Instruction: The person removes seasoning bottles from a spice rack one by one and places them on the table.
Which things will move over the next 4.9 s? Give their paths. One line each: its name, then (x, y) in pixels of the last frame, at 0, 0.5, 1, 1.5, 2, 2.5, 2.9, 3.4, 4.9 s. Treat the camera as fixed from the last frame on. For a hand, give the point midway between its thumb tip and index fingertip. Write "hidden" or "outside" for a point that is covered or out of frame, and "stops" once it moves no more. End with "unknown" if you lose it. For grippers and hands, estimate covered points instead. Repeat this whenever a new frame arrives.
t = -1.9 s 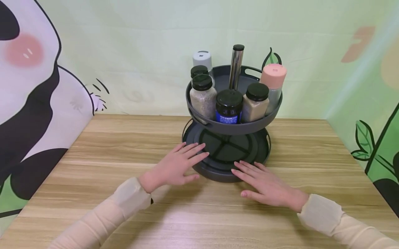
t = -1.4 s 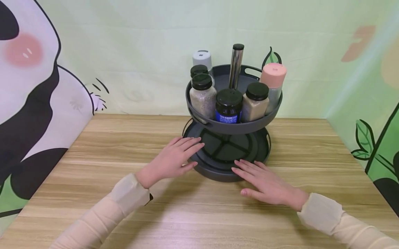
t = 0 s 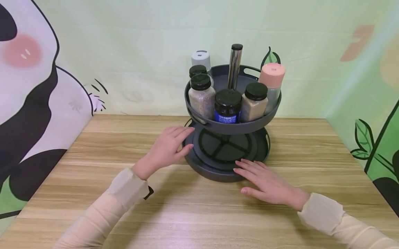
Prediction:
left hand: (192, 136) (190, 131) (187, 123) (185, 115) (186, 111) (187, 107) (186, 104) (187, 101) (188, 93)

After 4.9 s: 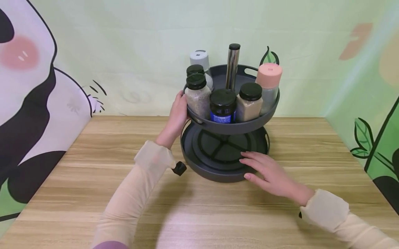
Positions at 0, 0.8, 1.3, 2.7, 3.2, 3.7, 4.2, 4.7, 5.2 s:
right hand: (237, 165) (265, 126) (275, 108) (266, 88) (260, 86) (259, 85) (260, 84) (259, 85) (261, 81)

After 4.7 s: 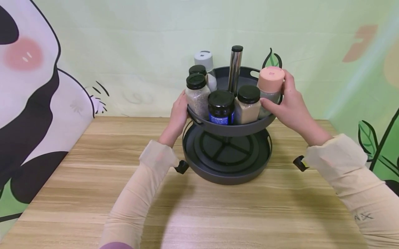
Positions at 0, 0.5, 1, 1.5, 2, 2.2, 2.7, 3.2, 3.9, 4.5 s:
clear seasoning bottle with pink cap: (269, 91) (272, 87) (281, 81) (293, 88) (293, 103) (292, 110) (278, 133) (259, 151) (241, 168) (229, 183)
right hand: (262, 87) (264, 83) (273, 77) (286, 84) (287, 99) (286, 106) (271, 127) (254, 143) (235, 159) (223, 171)

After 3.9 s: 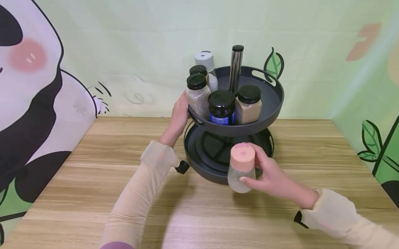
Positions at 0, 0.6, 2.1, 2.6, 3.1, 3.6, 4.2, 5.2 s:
clear seasoning bottle with pink cap: (242, 168) (230, 183) (228, 190) (230, 192) stops
right hand: (236, 159) (224, 171) (221, 180) (224, 183) (224, 184) (224, 183) (231, 172) (247, 149)

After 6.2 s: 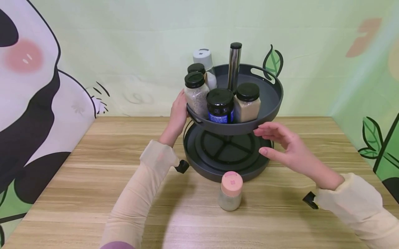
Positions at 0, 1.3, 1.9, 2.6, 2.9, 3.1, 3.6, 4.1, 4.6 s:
right hand: (253, 139) (262, 122) (262, 115) (253, 106) (251, 102) (249, 103) (243, 105) (241, 105) (238, 107)

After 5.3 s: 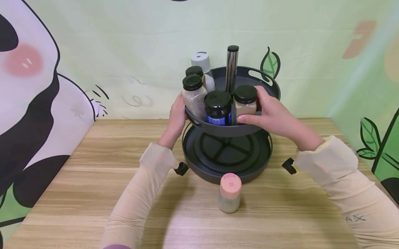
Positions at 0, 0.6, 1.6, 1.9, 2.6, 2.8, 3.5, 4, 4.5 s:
square black-lidded jar of tan powder: (245, 106) (250, 102) (255, 100) (262, 107) (266, 129) (267, 135) (268, 156) (265, 166) (262, 175)
right hand: (236, 108) (240, 102) (246, 99) (252, 107) (256, 129) (257, 136) (258, 153) (255, 162) (252, 170)

